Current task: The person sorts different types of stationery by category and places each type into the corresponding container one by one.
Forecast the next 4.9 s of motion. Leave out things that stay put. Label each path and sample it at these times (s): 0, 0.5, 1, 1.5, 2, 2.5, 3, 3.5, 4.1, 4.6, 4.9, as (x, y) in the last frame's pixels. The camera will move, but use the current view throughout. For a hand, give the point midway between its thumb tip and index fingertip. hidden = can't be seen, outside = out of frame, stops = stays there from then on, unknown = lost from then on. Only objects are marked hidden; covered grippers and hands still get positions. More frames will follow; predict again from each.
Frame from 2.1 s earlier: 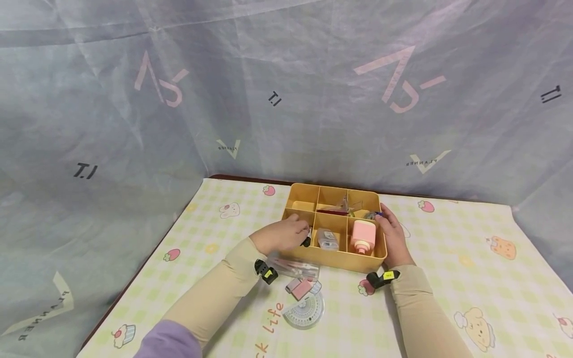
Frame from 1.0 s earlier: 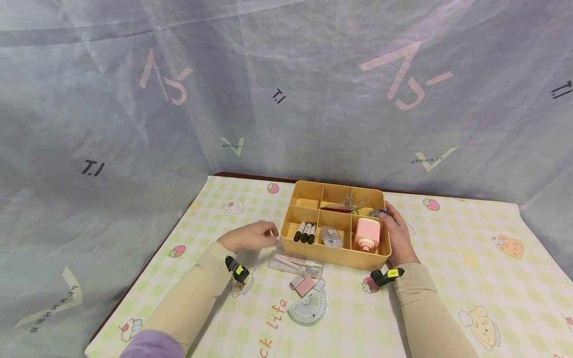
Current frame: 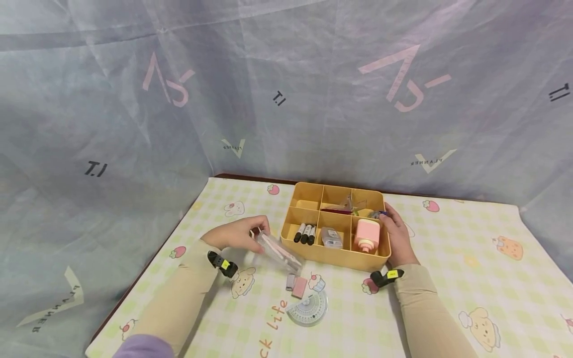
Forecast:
clear plastic compass case: (279, 253) (272, 236) (297, 215) (316, 218) (325, 233) stops
small gray eraser: (290, 282) (290, 282) (290, 282) (290, 282) (290, 282) (290, 282) (290, 282) (287, 281) (284, 279) (262, 231) (269, 203)
left hand: (265, 245) (265, 223) (291, 201) (318, 219) (325, 236) (330, 244) (330, 238) (295, 273) (285, 283) (262, 237) (273, 210)

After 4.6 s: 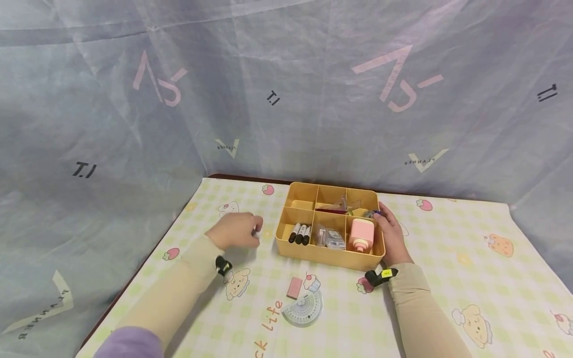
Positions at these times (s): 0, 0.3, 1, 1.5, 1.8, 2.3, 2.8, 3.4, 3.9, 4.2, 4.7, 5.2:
small gray eraser: (256, 232) (263, 204) (294, 196) hidden hidden hidden hidden hidden hidden hidden hidden hidden
pink eraser: (295, 287) (295, 287) (295, 287) (295, 287) (295, 287) (295, 287) (294, 288) (300, 280) (300, 224) (294, 207) (291, 201) hidden
left hand: (257, 238) (267, 210) (296, 198) (296, 195) (287, 201) (272, 256) (298, 290) (298, 283) (300, 228) (296, 209) (291, 202) (295, 203)

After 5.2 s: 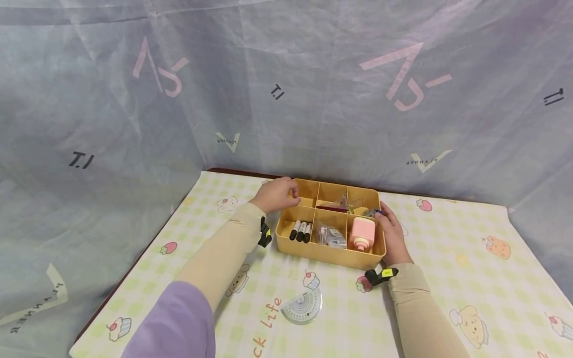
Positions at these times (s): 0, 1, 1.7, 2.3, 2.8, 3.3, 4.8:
clear plastic protractor: (303, 306) (303, 306) (312, 305) (318, 303) (332, 244) (319, 184) (319, 193)
left hand: (297, 201) (311, 233) (315, 311) (320, 308) (336, 251) (323, 186) (317, 188)

